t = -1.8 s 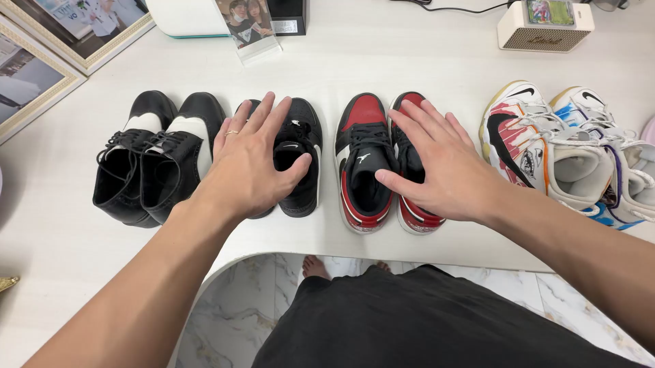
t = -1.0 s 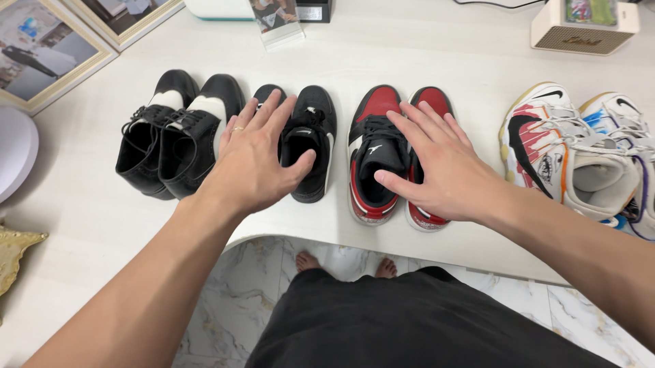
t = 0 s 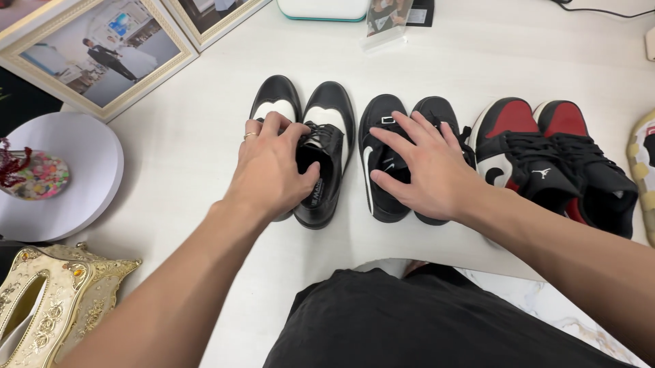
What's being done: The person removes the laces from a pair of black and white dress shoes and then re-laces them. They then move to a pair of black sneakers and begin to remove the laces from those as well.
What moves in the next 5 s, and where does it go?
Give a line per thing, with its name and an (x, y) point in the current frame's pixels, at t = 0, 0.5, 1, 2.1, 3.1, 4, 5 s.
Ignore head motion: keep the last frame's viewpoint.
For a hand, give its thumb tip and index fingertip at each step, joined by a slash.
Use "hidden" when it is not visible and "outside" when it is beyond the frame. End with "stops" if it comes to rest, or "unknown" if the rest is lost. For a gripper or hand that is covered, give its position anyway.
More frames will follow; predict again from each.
black and white dress shoe (left of pair): (273, 138) (245, 137) (250, 135) (245, 156) stops
black and white dress shoe (right of pair): (324, 153) (294, 148) (295, 145) (277, 141) stops
thin black shoelace: (319, 134) (319, 134) (319, 134) (310, 147) (314, 153) (309, 149) (316, 144)
left hand: (314, 169)/(302, 134) (264, 176)/(253, 156) (282, 177)/(258, 166) (272, 125)/(269, 127) (283, 148)/(289, 145) (283, 156)/(282, 151) (273, 134)/(276, 145)
right hand: (377, 179)/(374, 131) (354, 175)/(364, 134) (329, 148)/(337, 123) (320, 150)/(325, 145) (305, 158)/(307, 147) (312, 144)/(315, 140) (332, 133)/(336, 145)

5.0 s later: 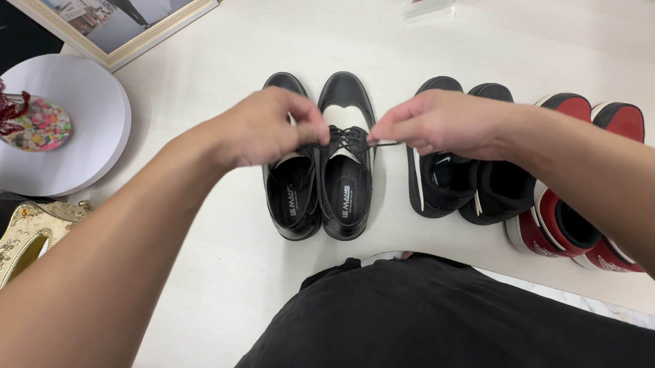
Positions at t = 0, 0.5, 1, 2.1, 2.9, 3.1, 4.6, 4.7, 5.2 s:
thin black shoelace: (349, 139) (345, 131) (345, 131) (330, 133) (343, 136) (346, 135) (349, 129) (351, 136) (351, 129)
left hand: (318, 134)/(317, 145) (279, 90)/(289, 101) (248, 67)/(270, 96) (301, 134)/(295, 134) (329, 140)/(331, 135) (329, 142)/(333, 139) (325, 140)/(315, 140) (325, 141)/(319, 143) (323, 113)/(317, 129)
right hand: (385, 136)/(386, 149) (380, 115)/(369, 139) (430, 72)/(426, 94) (355, 158)/(347, 136) (348, 149)/(355, 136) (347, 149)/(365, 147) (385, 89)/(381, 104) (379, 116)/(381, 130) (380, 103)/(376, 119)

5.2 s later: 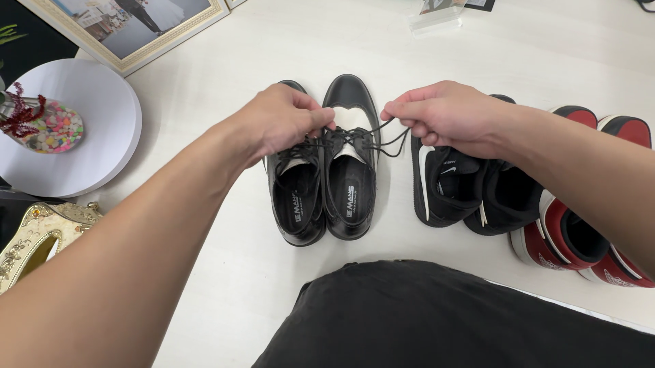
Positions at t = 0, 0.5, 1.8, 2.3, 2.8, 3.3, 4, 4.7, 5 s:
thin black shoelace: (358, 136) (359, 133) (357, 142) (346, 132) (353, 137) (347, 137) (348, 137) (366, 125) (353, 134)
left hand: (331, 120)/(325, 135) (316, 128)/(316, 131) (333, 145)/(337, 142) (223, 136)/(220, 132) (335, 147)/(331, 140) (324, 144)/(319, 134) (314, 136)/(316, 134) (348, 154)/(301, 114) (353, 152)/(327, 157)
right hand: (388, 111)/(383, 127) (426, 105)/(419, 97) (354, 161)/(357, 138) (370, 146)/(367, 135) (357, 155)/(353, 129) (361, 143)/(368, 141) (384, 121)/(388, 119) (408, 96)/(411, 89) (363, 130)/(364, 127)

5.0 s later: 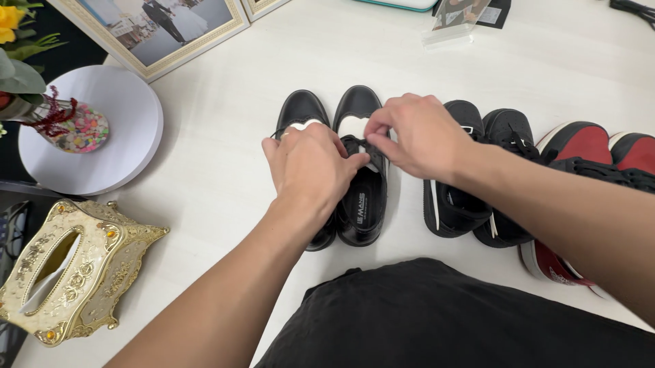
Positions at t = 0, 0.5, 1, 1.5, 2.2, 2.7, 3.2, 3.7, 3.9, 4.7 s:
thin black shoelace: (364, 143) (362, 143) (385, 124) (366, 136) (364, 142) (324, 135) (355, 138) (353, 137) (351, 137) (361, 134)
left hand: (365, 161)/(339, 165) (347, 157)/(340, 164) (344, 157)/(337, 165) (356, 157)/(347, 154) (342, 154)/(343, 151) (193, 90)/(205, 100) (355, 156)/(336, 156) (343, 147)/(330, 160) (351, 147)/(338, 158) (358, 139)/(342, 120)
right hand: (375, 140)/(375, 136) (381, 142)/(384, 138) (450, 37)/(448, 36) (366, 159)/(365, 132) (377, 169)/(372, 140) (377, 168)/(374, 140) (371, 143)/(366, 136) (362, 130)/(361, 123) (366, 138)/(363, 132) (369, 136)/(368, 109)

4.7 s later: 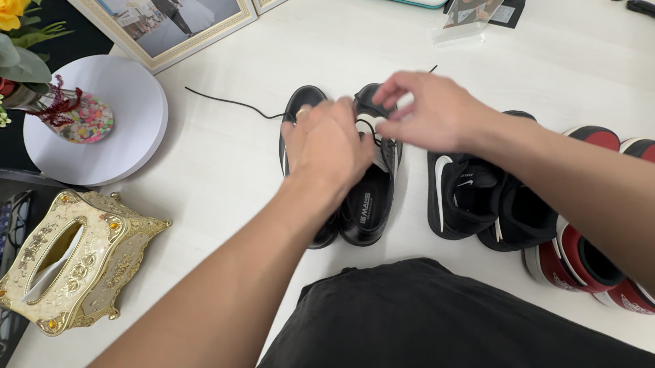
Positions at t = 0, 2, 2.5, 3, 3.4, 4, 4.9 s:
thin black shoelace: (368, 131) hidden (406, 125) (379, 112) (345, 122) (369, 128) (391, 117)
left hand: (365, 136)/(349, 117) (355, 160)/(339, 155) (359, 156)/(339, 148) (368, 95)/(357, 83) (323, 96)/(335, 95) (362, 151)/(345, 136) (373, 152)/(363, 150)

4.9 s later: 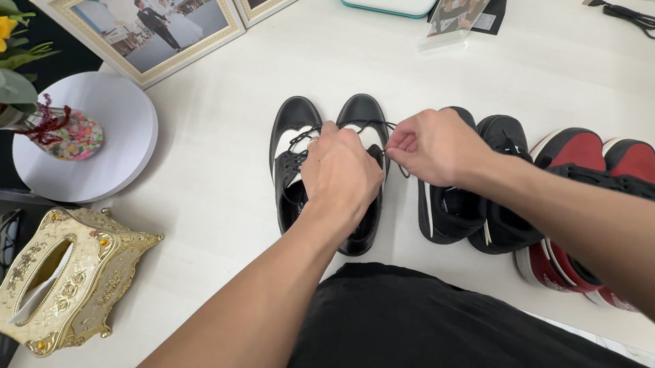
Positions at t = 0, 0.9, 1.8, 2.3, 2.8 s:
thin black shoelace: (381, 127) (375, 133) (377, 128) (357, 126) (313, 91)
left hand: (364, 162)/(354, 159) (341, 151)/(342, 136) (326, 150)/(339, 149) (311, 119)/(313, 118) (332, 29)/(331, 41)
right hand: (393, 153)/(396, 151) (384, 155)/(398, 153) (408, 129)/(408, 136) (388, 135)/(393, 135) (367, 117)/(371, 106)

